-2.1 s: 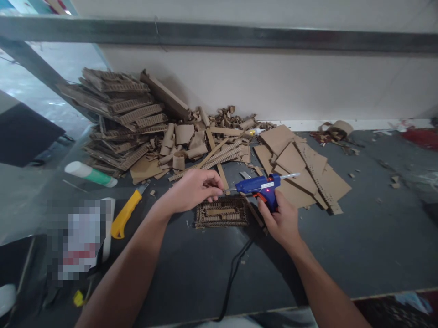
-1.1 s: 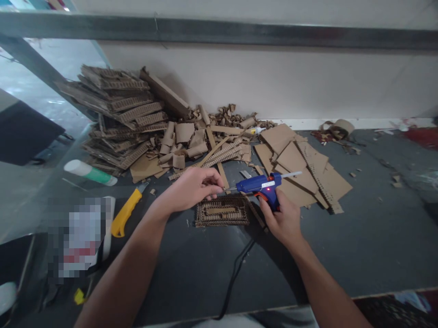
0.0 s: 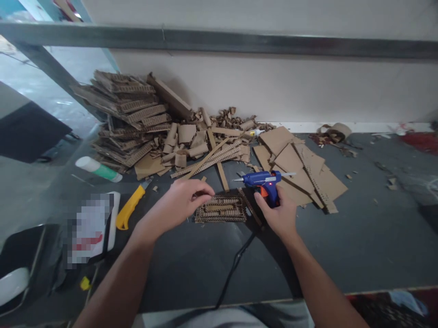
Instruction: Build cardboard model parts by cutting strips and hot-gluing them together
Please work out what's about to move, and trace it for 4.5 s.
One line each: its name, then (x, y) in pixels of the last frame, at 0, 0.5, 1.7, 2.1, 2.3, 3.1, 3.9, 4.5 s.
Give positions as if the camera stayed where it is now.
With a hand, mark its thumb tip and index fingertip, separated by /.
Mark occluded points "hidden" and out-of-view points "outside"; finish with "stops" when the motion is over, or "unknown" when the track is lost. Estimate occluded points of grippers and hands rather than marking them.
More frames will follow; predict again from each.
blue hot glue gun: (262, 180) (264, 179) (264, 179) (275, 176) (277, 176) (268, 177) (257, 179) (248, 180)
short cardboard strip: (203, 179) (203, 179) (203, 179) (203, 179) (201, 183) (223, 184) stops
left hand: (210, 195)/(212, 198) (207, 207)/(212, 206) (208, 208)/(214, 211) (191, 189)/(196, 190) (198, 182)/(196, 188) (220, 181)/(219, 184) stops
right hand: (256, 193)/(264, 190) (257, 193)/(265, 192) (258, 194)/(265, 190) (264, 190)/(272, 189) (266, 190)/(273, 189) (241, 186)/(253, 188) unknown

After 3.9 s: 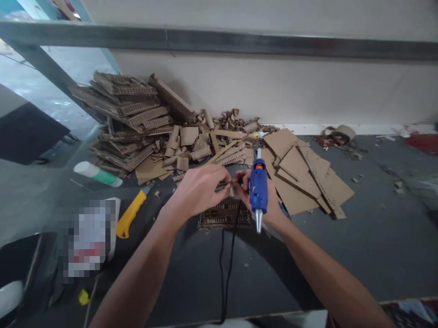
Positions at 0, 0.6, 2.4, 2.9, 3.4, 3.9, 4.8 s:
blue hot glue gun: (265, 185) (256, 186) (256, 171) (249, 165) (256, 157) (253, 161) (251, 161)
short cardboard strip: (231, 189) (230, 190) (230, 187) (218, 186) (206, 186) stops
tiny cardboard piece: hidden hidden hidden (226, 182) (213, 170) (214, 166) (215, 166)
left hand: (227, 184)/(227, 185) (225, 186)/(225, 188) (230, 187)/(231, 192) (223, 182)/(225, 185) (214, 173)/(211, 169) (212, 167)/(209, 165) (215, 168)/(212, 167)

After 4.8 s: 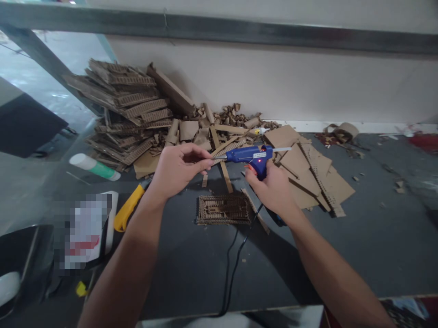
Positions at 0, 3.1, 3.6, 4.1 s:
blue hot glue gun: (251, 156) hidden (289, 177) (289, 177)
left hand: (214, 162)/(211, 161) (217, 206)/(220, 208) (218, 208)/(221, 210) (220, 208)/(219, 211)

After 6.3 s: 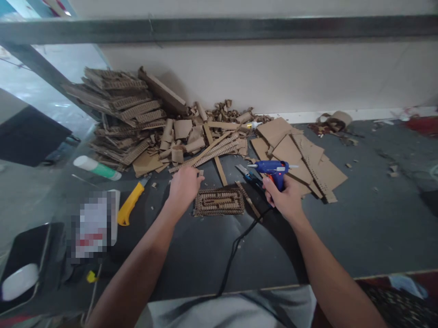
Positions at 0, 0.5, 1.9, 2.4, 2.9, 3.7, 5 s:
blue hot glue gun: (273, 169) (250, 152) (246, 152) (255, 142) (242, 149) (254, 168) (239, 188)
short cardboard strip: (201, 174) (220, 177) (224, 173) hidden hidden (218, 182) (218, 182)
left hand: (202, 178)/(200, 179) (218, 175)/(219, 175) (220, 167)/(222, 167) (215, 168)/(218, 169) unknown
right hand: (263, 178)/(267, 185) (232, 170)/(237, 166) (227, 167)/(233, 166) (231, 157)/(241, 158) (222, 169)/(231, 168) (239, 186)/(251, 181) (246, 193)/(247, 191)

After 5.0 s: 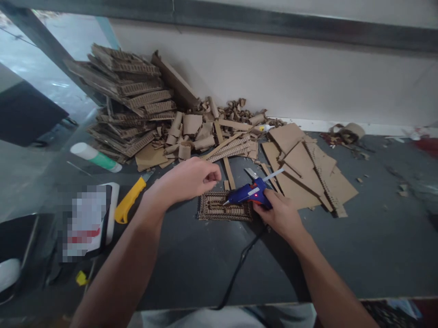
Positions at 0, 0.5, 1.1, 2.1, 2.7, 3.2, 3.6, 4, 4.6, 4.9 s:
blue hot glue gun: (249, 193) (248, 193) (248, 193) (249, 195) (264, 189) stops
left hand: (214, 182)/(217, 185) (215, 182)/(217, 185) (216, 183)/(218, 186) (218, 193)/(221, 198) (222, 201)/(226, 203) (224, 203)/(224, 205) (224, 203)/(225, 207) (223, 204)/(225, 206) (222, 203)/(225, 207) (217, 205)/(223, 202)
right hand: (257, 200)/(258, 197) (257, 200)/(256, 194) (258, 200)/(255, 193) (260, 202)/(259, 193) (268, 196)/(275, 199) stops

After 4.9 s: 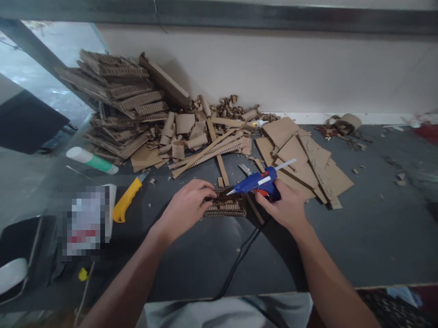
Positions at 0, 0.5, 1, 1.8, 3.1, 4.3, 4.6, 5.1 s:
blue hot glue gun: (258, 182) (257, 182) (256, 182) (256, 183) (268, 176) (266, 181) (265, 181) (261, 182)
short cardboard strip: (220, 181) (220, 181) (220, 181) (220, 181) (219, 172) (221, 164) stops
left hand: (210, 201)/(216, 198) (213, 199)/(217, 203) (214, 200)/(213, 206) (209, 194)/(211, 196) (218, 170)/(221, 173) (217, 160)/(223, 167) (214, 160)/(222, 168) (219, 161)/(225, 165)

